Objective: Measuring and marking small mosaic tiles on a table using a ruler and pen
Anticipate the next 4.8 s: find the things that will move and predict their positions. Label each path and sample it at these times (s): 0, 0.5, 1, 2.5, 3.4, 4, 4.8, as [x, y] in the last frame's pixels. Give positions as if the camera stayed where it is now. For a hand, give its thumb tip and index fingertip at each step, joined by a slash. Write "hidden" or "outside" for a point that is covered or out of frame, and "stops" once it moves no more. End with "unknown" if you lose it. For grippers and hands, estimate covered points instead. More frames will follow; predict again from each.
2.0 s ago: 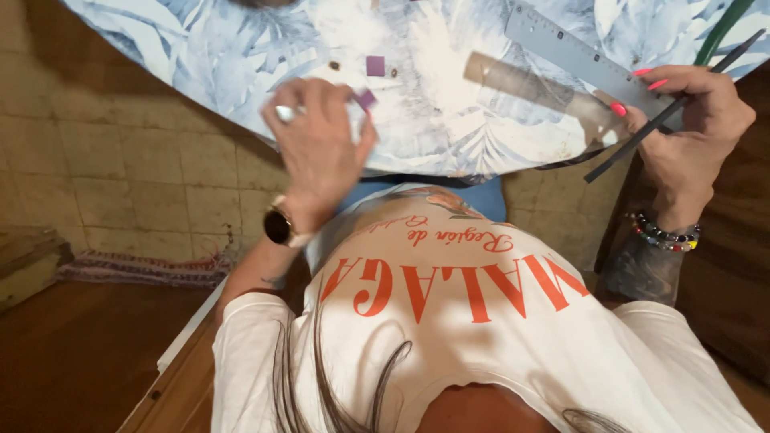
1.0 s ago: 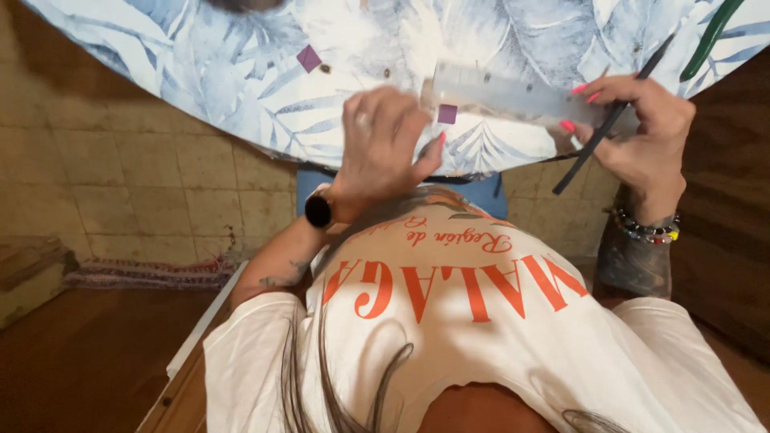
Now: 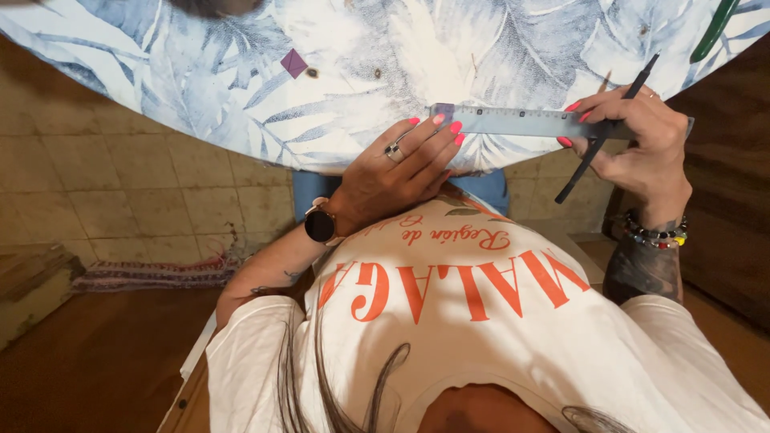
clear plastic ruler: [559, 123] [560, 122] [561, 123] [552, 114] [558, 122] [561, 136] [500, 125]
black pen: [606, 129] [607, 128] [609, 129] [548, 69] [590, 119] [645, 152] [583, 155]
small purple square tile: [444, 113] [444, 113] [444, 113] [444, 113] [444, 113] [449, 113] [465, 91]
left hand: [449, 167]/[458, 140] [450, 167]/[459, 138] [450, 164]/[458, 138] [446, 156]/[455, 131] [443, 160]/[455, 140] [444, 138]/[436, 97] [453, 136]/[463, 131]
right hand: [568, 128]/[590, 123] [565, 130]/[589, 123] [561, 140]/[590, 114] [473, 82]/[465, 89] [558, 121]/[564, 104] [618, 152]/[644, 147] [541, 151]/[580, 147]

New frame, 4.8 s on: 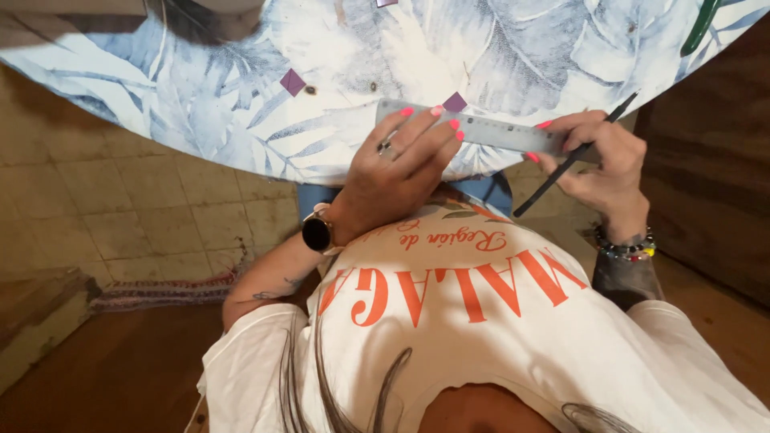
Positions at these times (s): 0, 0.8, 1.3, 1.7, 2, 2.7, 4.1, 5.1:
clear plastic ruler: [491, 132] [476, 115] [479, 115] stops
black pen: [575, 155] [561, 152] [564, 153] [568, 148] [569, 146] [569, 145] [577, 123] [555, 113]
left hand: [444, 147]/[454, 141] [451, 160]/[446, 117] [451, 157]/[450, 115] [452, 156]/[451, 114] [451, 155]/[451, 113] [451, 154]/[451, 113] [459, 172]/[457, 110] [454, 165]/[455, 110]
right hand: [534, 153]/[571, 148] [520, 144]/[560, 148] [523, 143]/[565, 149] [526, 139]/[568, 144] [525, 138]/[569, 141] [523, 137]/[567, 141] [506, 104]/[505, 94] [485, 97]/[486, 97]

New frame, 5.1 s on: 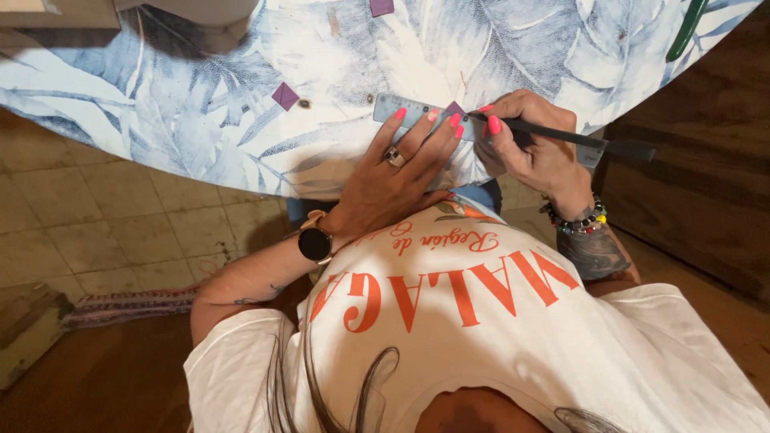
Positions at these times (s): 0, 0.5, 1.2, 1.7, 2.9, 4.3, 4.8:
clear plastic ruler: [486, 131] [485, 131] [483, 131] [483, 133] [484, 133] [546, 105] [641, 112]
black pen: [559, 135] [562, 133] [562, 127] [566, 127] [543, 131] [639, 184] [654, 191]
left hand: [460, 186]/[460, 131] [457, 188]/[459, 131] [457, 187]/[460, 131] [457, 187]/[458, 132] [454, 188]/[456, 132] [447, 163]/[450, 135] [482, 142]/[462, 123]
right hand: [489, 118]/[490, 117] [489, 117]/[488, 116] [488, 113]/[485, 114] [491, 113]/[488, 113] [465, 112]/[464, 112] [612, 165]/[640, 165] [628, 169]/[649, 170]

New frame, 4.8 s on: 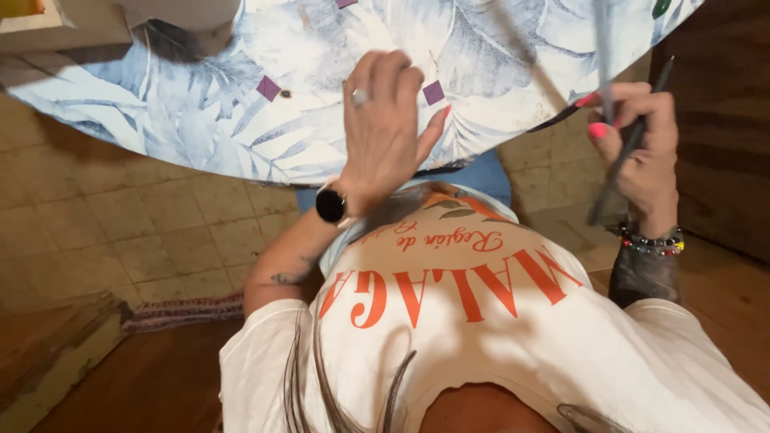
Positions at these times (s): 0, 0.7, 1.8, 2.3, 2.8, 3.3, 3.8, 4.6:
clear plastic ruler: [605, 60] [447, 113] [446, 101] [446, 101] [446, 99] [447, 100] [446, 99] [440, 95]
black pen: [632, 142] [565, 117] [558, 111] [558, 110] [559, 107] [560, 104] [559, 105] [592, 109]
left hand: [441, 107]/[416, 87] [414, 154]/[424, 135] [425, 160]/[423, 108] stops
right hand: [600, 121]/[624, 120] [515, 129]/[560, 113] [511, 113]/[556, 105] [509, 113]/[554, 105] [511, 111]/[556, 102] [512, 110]/[556, 99] [509, 109]/[554, 98] [554, 70]/[544, 52]

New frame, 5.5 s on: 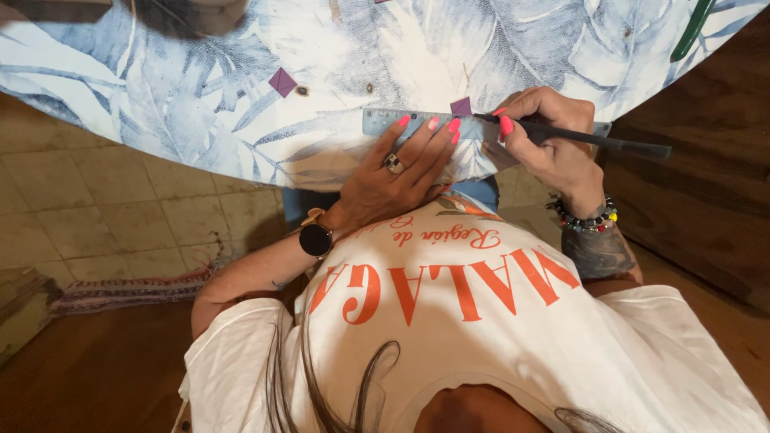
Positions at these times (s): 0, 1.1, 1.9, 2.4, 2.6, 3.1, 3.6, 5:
clear plastic ruler: [485, 127] [484, 128] [483, 135] [556, 130] [675, 98] [726, 22] outside outside
black pen: [571, 135] [550, 132] [573, 154] [640, 172] [677, 189] [679, 189] [653, 131] [655, 123]
small purple square tile: [461, 108] [461, 108] [461, 108] [460, 110] [460, 111] [328, 100] [220, 105] [237, 120]
left hand: [452, 184]/[457, 139] [447, 187]/[454, 140] [462, 206]/[461, 163] [452, 199]/[444, 175] [485, 174]/[463, 145] [353, 151]/[330, 138] [259, 144]/[223, 135] [401, 18]/outside
right hand: [503, 114]/[504, 118] [481, 114]/[483, 117] [527, 172]/[552, 141] [620, 158]/[641, 161] [679, 181]/[704, 175] [684, 170]/[712, 165] [660, 106]/[692, 105] [659, 102]/[686, 91]

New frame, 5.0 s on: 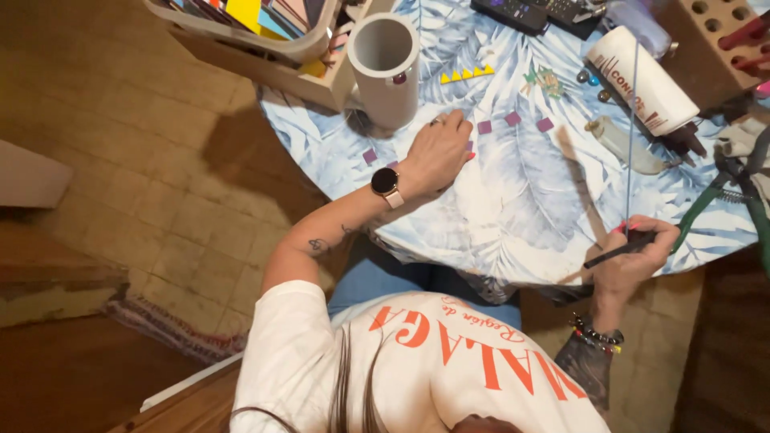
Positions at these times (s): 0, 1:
clear plastic ruler: [632, 138] [583, 215]
left hand: [467, 152]/[463, 135] [486, 122]/[539, 118]
right hand: [622, 237]/[637, 231] [509, 193]/[544, 131]

